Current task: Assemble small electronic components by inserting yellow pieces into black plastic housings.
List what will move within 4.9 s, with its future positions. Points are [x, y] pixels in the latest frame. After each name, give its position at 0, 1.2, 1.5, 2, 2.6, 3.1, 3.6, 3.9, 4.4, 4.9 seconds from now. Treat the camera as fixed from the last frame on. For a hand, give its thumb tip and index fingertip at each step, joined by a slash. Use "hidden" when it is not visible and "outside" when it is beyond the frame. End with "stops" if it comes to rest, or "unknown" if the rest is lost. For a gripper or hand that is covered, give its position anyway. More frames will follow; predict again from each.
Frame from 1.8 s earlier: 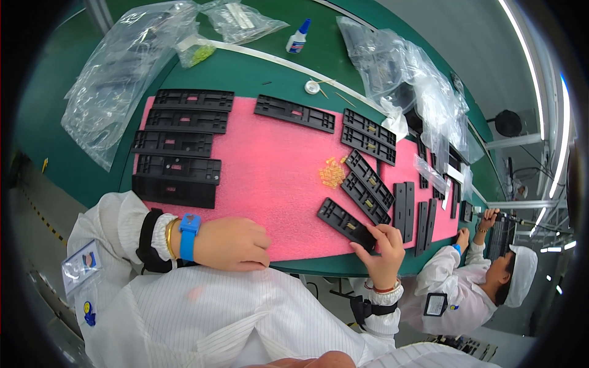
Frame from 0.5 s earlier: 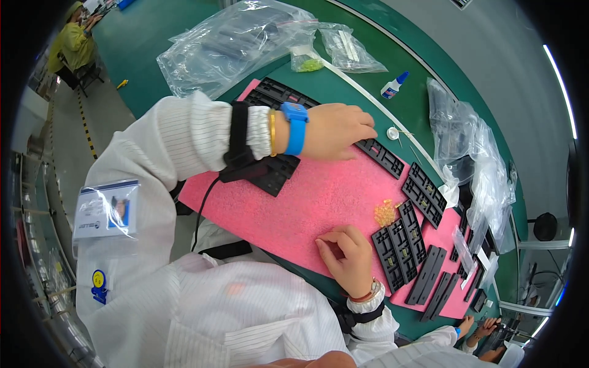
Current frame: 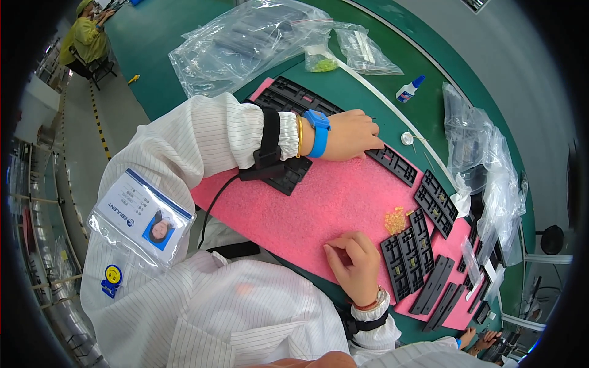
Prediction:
black plastic housing: [386, 157] [401, 229] [399, 242] [322, 248] [317, 252] [321, 246] [323, 244] stops
small yellow piece: hidden hidden hidden hidden hidden hidden [375, 228] [375, 228] [365, 233] [367, 240]
left hand: [358, 159]/[381, 147] [371, 232]/[391, 206] [369, 244]/[388, 216] [290, 248]/[305, 237] [284, 252]/[301, 243] [292, 251]/[317, 237] [294, 251]/[323, 235] [295, 251]/[325, 233] [295, 248]/[327, 229] [296, 245]/[323, 226]
right hand: [329, 251]/[334, 246] [271, 256]/[285, 222] [244, 244]/[258, 223] [299, 306]/[298, 283] [337, 274]/[349, 258] [397, 237]/[403, 233] [415, 229]/[421, 217] [411, 222]/[417, 213] [373, 259]/[370, 243] [369, 262]/[371, 247]

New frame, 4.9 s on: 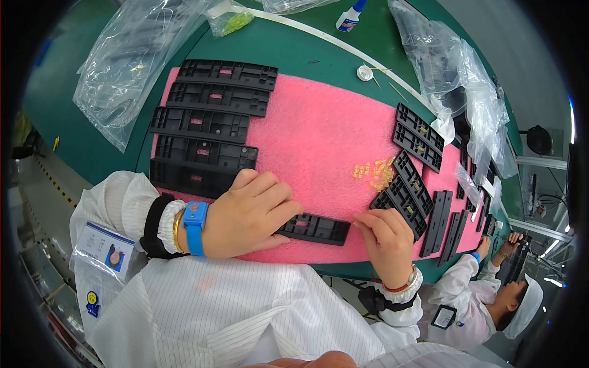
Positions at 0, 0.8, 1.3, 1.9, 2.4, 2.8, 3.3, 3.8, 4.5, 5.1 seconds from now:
small yellow piece: [353, 220] [340, 219] [338, 218] [330, 203] [331, 202] [338, 201] [348, 207] [301, 226] [297, 222] [298, 221]
right hand: [363, 226]/[359, 213] [341, 226]/[346, 218] [342, 224]/[343, 219] [345, 205]/[350, 202] [344, 209]/[345, 198] [347, 210]/[351, 200] [351, 211]/[355, 205] [315, 241]/[319, 229] [313, 237]/[314, 227] [311, 238]/[313, 225]

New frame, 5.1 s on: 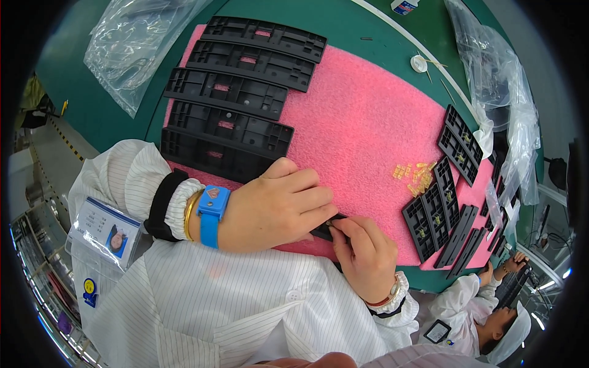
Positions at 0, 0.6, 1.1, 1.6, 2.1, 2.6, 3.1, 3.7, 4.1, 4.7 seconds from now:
small yellow piece: [329, 223] [327, 222] [334, 225] [341, 227] hidden hidden hidden hidden hidden hidden
left hand: [299, 240]/[330, 211] [299, 241]/[329, 211] [314, 235]/[326, 217] [312, 232]/[321, 219] [312, 233]/[322, 222] [316, 233]/[325, 222] [315, 232]/[330, 222] [312, 234]/[323, 223] [312, 233]/[319, 224] [307, 233]/[317, 224]
right hand: [334, 234]/[340, 222] [333, 231]/[338, 220] [333, 236]/[337, 227] [345, 236]/[350, 228] [340, 232]/[345, 238] [341, 229]/[342, 235] stops

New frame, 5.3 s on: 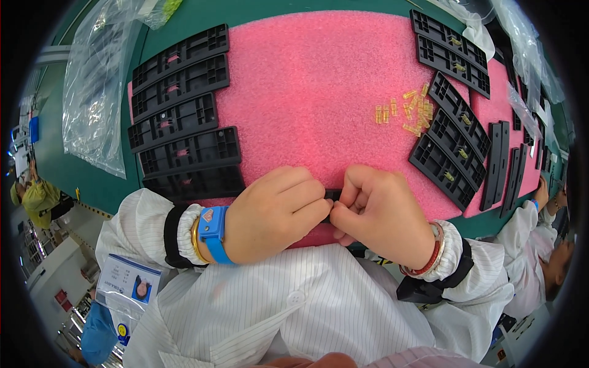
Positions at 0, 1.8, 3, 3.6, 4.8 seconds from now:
black plastic housing: [331, 201] [340, 201] [336, 205] [336, 205] [342, 209]
left hand: [312, 219]/[317, 208] [323, 216]/[314, 214] [322, 212]/[318, 207] [321, 211]/[320, 206] [317, 224]/[322, 211]
right hand: [334, 210]/[347, 214] [340, 208]/[353, 209] [342, 205]/[351, 207] [341, 202]/[352, 206] [346, 228]/[357, 205]

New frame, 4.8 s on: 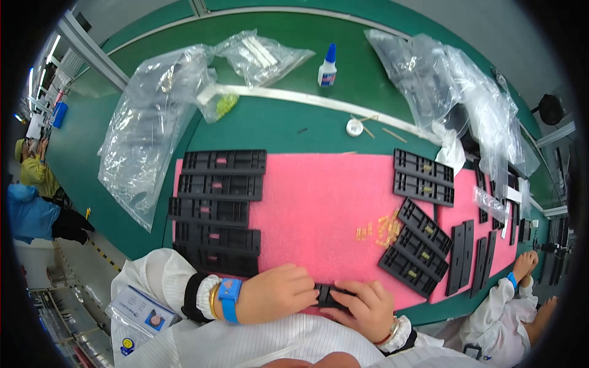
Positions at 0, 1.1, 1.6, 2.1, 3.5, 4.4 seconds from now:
black plastic housing: [325, 295] [346, 208] [329, 168] stops
small yellow piece: hidden [347, 206] [330, 168] stops
left hand: [305, 304]/[310, 295] [307, 323]/[320, 316] [302, 321]/[320, 316] [303, 318]/[321, 314] [312, 322]/[313, 316] [307, 323]/[314, 316]
right hand: [327, 311]/[336, 293] [365, 230]/[379, 212] [407, 180]/[407, 176] [399, 211]/[403, 203] [326, 244]/[329, 237] [325, 247]/[326, 240]

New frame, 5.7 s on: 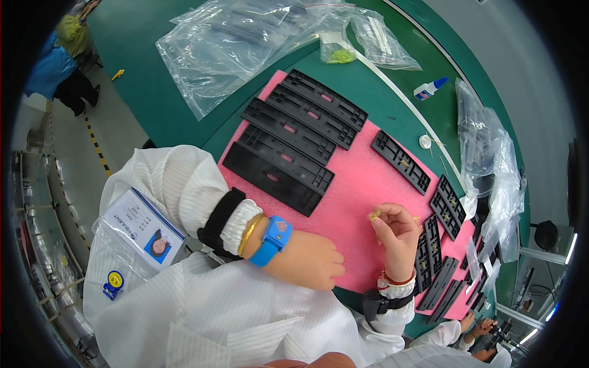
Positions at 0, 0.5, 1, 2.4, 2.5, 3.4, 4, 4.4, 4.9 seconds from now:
black plastic housing: [272, 179] [272, 179] [266, 183] [341, 243] [341, 245] [335, 249] stops
small yellow piece: [374, 214] [350, 207] [348, 210] [382, 213] [377, 223] hidden hidden hidden hidden
left hand: [311, 280]/[317, 275] [244, 200]/[273, 185] [248, 198]/[265, 192] [320, 254]/[357, 229] [321, 252]/[359, 227] [322, 252]/[361, 230] [321, 256]/[353, 233] stops
right hand: [375, 221]/[378, 207] [353, 216]/[354, 205] [350, 218]/[351, 209] [380, 219]/[380, 213] [376, 227]/[379, 221] [340, 253]/[346, 242] stops

